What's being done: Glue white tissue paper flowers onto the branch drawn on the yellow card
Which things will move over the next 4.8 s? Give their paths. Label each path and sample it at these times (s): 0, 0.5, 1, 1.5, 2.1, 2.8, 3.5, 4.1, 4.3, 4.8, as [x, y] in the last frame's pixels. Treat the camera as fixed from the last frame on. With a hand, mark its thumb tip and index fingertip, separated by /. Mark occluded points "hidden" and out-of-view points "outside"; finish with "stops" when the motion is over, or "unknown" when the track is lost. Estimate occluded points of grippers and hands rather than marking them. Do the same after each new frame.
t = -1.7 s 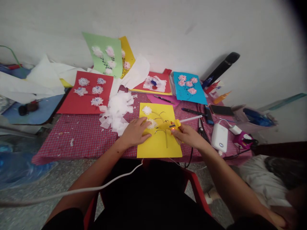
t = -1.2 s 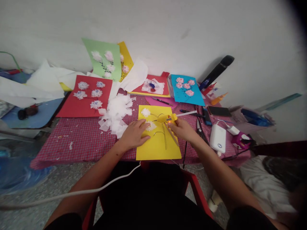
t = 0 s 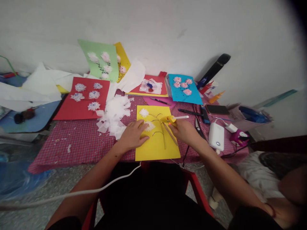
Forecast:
yellow hot glue gun: [169, 119] [189, 119] [182, 119] stops
thin wooden-handled brush: [170, 134] [170, 134] [170, 134] [170, 134] [169, 132] [169, 132] [139, 129] [150, 129] [150, 130] [154, 134]
small white tissue paper piece: hidden hidden hidden hidden [126, 131] [121, 127] [125, 128] [132, 131] [135, 131] [137, 131]
left hand: [148, 137]/[148, 125] [147, 136]/[148, 125] [148, 136]/[148, 125] [117, 131]/[120, 129] [124, 129]/[124, 130] [120, 127]/[122, 129] [120, 129]/[124, 129] [133, 133]/[133, 124] [137, 132]/[137, 132] [137, 132]/[138, 132]
right hand: [170, 125]/[172, 126] [184, 123]/[185, 125] [180, 122]/[184, 127] [179, 143]/[179, 144] [169, 137]/[169, 136] [171, 138]/[169, 134] [133, 128]/[130, 124] [139, 128]/[141, 125] [140, 130]/[142, 126] [160, 140]/[154, 134]

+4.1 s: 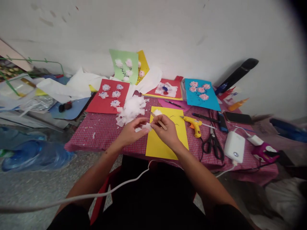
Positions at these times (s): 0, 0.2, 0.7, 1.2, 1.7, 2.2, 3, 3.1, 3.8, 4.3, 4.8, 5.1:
thin wooden-handled brush: [163, 126] [163, 127] [167, 130] [164, 139] [169, 140] [174, 117] [169, 115] [169, 115] [168, 118] [165, 122] stops
small white tissue paper piece: [146, 127] [149, 127] [150, 128] [152, 131] [156, 138] [163, 122] [162, 125] [162, 125] [162, 125] stops
left hand: [147, 129]/[147, 121] [151, 128]/[150, 128] [151, 129]/[151, 129] [153, 131]/[154, 131] [157, 139]/[157, 139] [163, 124]/[163, 125] [161, 124]/[160, 127] [161, 124]/[160, 127] [159, 123]/[161, 125] [152, 124]/[155, 124] [151, 127]/[155, 126] [151, 127]/[155, 127]
right hand: [153, 125]/[155, 122] [153, 127]/[155, 123] [171, 138]/[166, 131] [165, 142]/[161, 139] [173, 141]/[170, 139] [174, 115]/[173, 118] [168, 115]/[169, 119] [168, 116]/[169, 120] [167, 119]/[166, 122] [164, 122]/[163, 125] stops

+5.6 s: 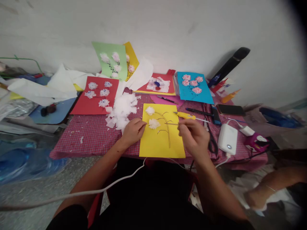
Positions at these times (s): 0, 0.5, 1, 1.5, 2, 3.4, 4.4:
thin wooden-handled brush: [178, 125] [181, 139] stops
left hand: [144, 126]/[147, 125] [137, 123]/[141, 116] [137, 120]/[140, 112] [146, 130]/[147, 125] [146, 130]/[147, 125] [145, 123]/[157, 114] [149, 120]/[161, 114]
right hand: [179, 128]/[177, 125] [181, 147]/[178, 141] [179, 145]/[176, 139] [178, 145]/[175, 138] [178, 144]/[175, 140] [178, 142]/[175, 139] [180, 145]/[177, 139]

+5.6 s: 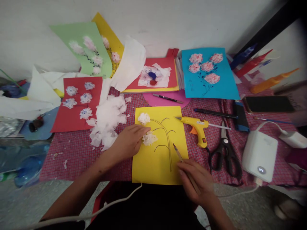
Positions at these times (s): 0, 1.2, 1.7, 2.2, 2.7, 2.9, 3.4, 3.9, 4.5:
thin wooden-handled brush: [185, 166] [157, 121] [156, 123] [154, 123] [160, 123] [166, 129] [173, 163] [176, 176] [149, 178]
small white tissue paper piece: hidden hidden hidden hidden hidden hidden hidden [120, 140] [125, 150]
left hand: [139, 138]/[150, 130] [135, 136]/[145, 126] [135, 136]/[144, 127] [135, 136]/[145, 128] [136, 136]/[145, 127] [129, 135]/[138, 127] [114, 144]/[117, 138] [122, 143]/[119, 144] [123, 150]/[125, 146]
right hand: [183, 172]/[178, 167] [151, 122]/[156, 132] [150, 125]/[154, 133] [149, 125]/[152, 133] [155, 125]/[156, 129] [165, 131]/[163, 130] [174, 166]/[172, 160] [175, 180]/[172, 173] [150, 184]/[145, 178]

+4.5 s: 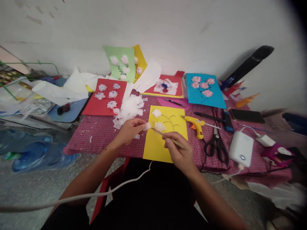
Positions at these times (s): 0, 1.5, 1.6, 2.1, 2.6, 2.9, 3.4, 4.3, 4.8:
thin wooden-handled brush: [168, 137] [174, 146] [175, 147] [177, 149] [184, 137] [192, 124] [181, 116] [177, 114] [176, 114]
small white tissue paper piece: [147, 127] [158, 148] [158, 148] [162, 142] [166, 136] [174, 122] [168, 118] [166, 118] [164, 118]
left hand: [147, 125]/[147, 125] [153, 150]/[161, 145] [153, 151]/[161, 145] [156, 153]/[164, 148] [161, 136]/[167, 130] [158, 122]/[164, 120] [157, 122]/[162, 123] stops
right hand: [169, 141]/[165, 137] [172, 145]/[169, 145] [171, 148]/[168, 147] [173, 152]/[171, 151] [182, 136]/[180, 136] [188, 123]/[187, 123] [176, 114]/[176, 119] [172, 113]/[173, 119] [170, 113]/[171, 120]

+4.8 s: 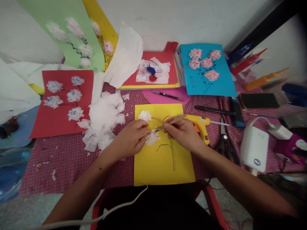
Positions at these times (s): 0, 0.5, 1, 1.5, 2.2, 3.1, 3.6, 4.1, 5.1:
thin wooden-handled brush: [171, 123] [171, 123] [183, 122] [201, 163] [204, 170] [205, 170] [207, 171] [208, 169] [199, 172]
small white tissue paper piece: [155, 131] [155, 131] [161, 131] [173, 160] [176, 167] [176, 168] [178, 168] [179, 167] [169, 162]
left hand: [145, 136]/[151, 135] [145, 136]/[151, 135] [137, 131]/[148, 125] [137, 151]/[146, 144] [153, 151]/[155, 140] [145, 160]/[147, 152] [158, 154]/[158, 146] [154, 150]/[157, 140] [147, 165]/[150, 158]
right hand: [163, 124]/[165, 131] [162, 125]/[164, 131] [177, 123]/[176, 125] [196, 163]/[193, 158] [199, 170]/[194, 165] [200, 171]/[195, 166] [202, 171]/[196, 166] [202, 170]/[197, 165] [195, 171]/[190, 166]

